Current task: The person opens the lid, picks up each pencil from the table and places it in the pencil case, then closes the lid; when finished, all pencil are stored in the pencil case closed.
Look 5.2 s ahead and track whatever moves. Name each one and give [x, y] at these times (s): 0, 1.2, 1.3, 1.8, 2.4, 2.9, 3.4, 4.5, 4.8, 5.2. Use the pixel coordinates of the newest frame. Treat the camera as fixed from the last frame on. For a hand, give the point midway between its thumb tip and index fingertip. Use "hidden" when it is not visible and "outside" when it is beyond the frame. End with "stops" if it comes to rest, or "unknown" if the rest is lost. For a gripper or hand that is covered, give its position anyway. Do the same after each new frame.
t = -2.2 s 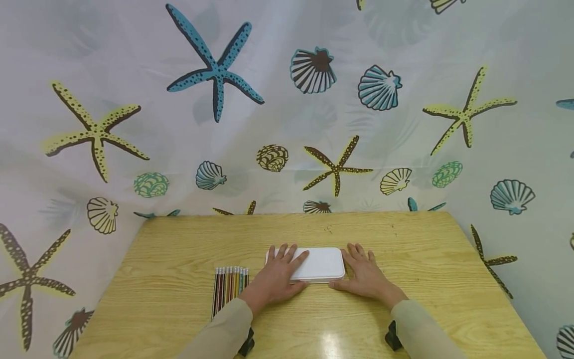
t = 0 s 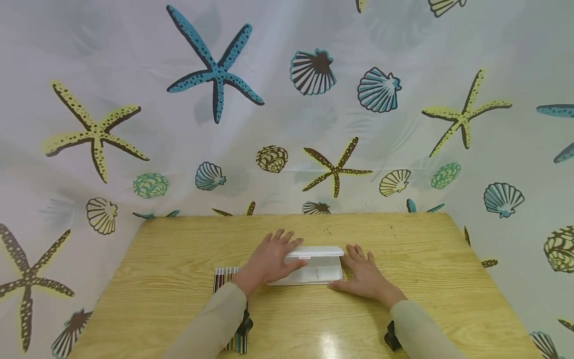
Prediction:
left hand: [288, 242] [285, 214] [286, 213] unknown

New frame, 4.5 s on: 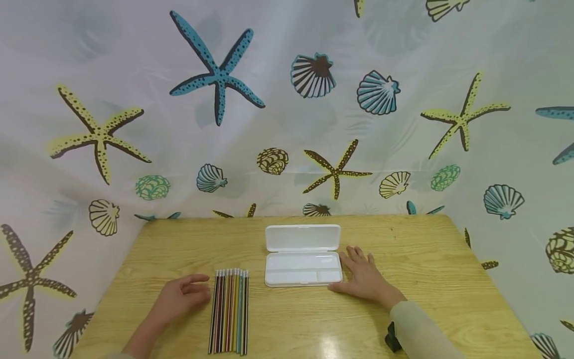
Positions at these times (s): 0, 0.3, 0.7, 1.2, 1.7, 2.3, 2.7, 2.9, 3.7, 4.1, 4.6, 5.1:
black striped pencil: [213, 312] [213, 312] [213, 312] [213, 312] [212, 311] [203, 307] [200, 300] [203, 298] [228, 274] [245, 267] [266, 260] [283, 254]
left hand: [205, 274] [203, 276] [204, 277] [206, 275] [204, 273] [200, 272] [201, 270] [203, 268] [228, 257] [244, 252] [263, 250] [277, 247]

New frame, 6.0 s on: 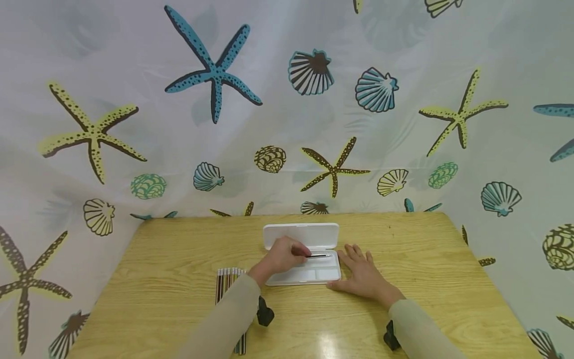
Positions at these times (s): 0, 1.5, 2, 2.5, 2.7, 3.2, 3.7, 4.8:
left hand: [292, 250] [287, 244] [262, 244] [232, 251] [220, 256] [206, 268] [207, 274] [207, 273]

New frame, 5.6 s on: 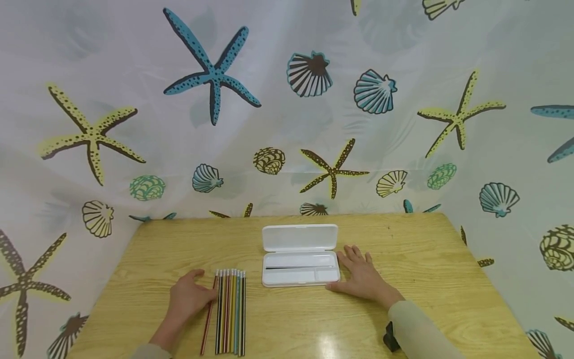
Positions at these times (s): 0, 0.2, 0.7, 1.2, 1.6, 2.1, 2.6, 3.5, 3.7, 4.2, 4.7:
red striped pencil: [209, 312] [208, 310] [201, 303] [204, 292] [213, 285] [224, 277] [242, 269] [270, 259] [277, 255] [290, 254] [296, 255]
left hand: [202, 271] [203, 270] [205, 270] [209, 265] [216, 263] [229, 258] [246, 254] [270, 247] [275, 246] [288, 247] [293, 249]

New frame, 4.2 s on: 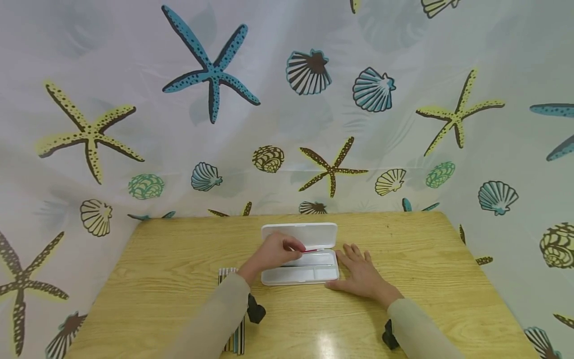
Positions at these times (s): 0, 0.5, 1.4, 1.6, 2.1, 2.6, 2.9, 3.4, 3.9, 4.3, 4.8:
red striped pencil: [289, 252] [295, 254] [299, 261] stops
left hand: [287, 246] [292, 248] [295, 252] [294, 251] [278, 245] [254, 246] [235, 251] [211, 265] [210, 273] stops

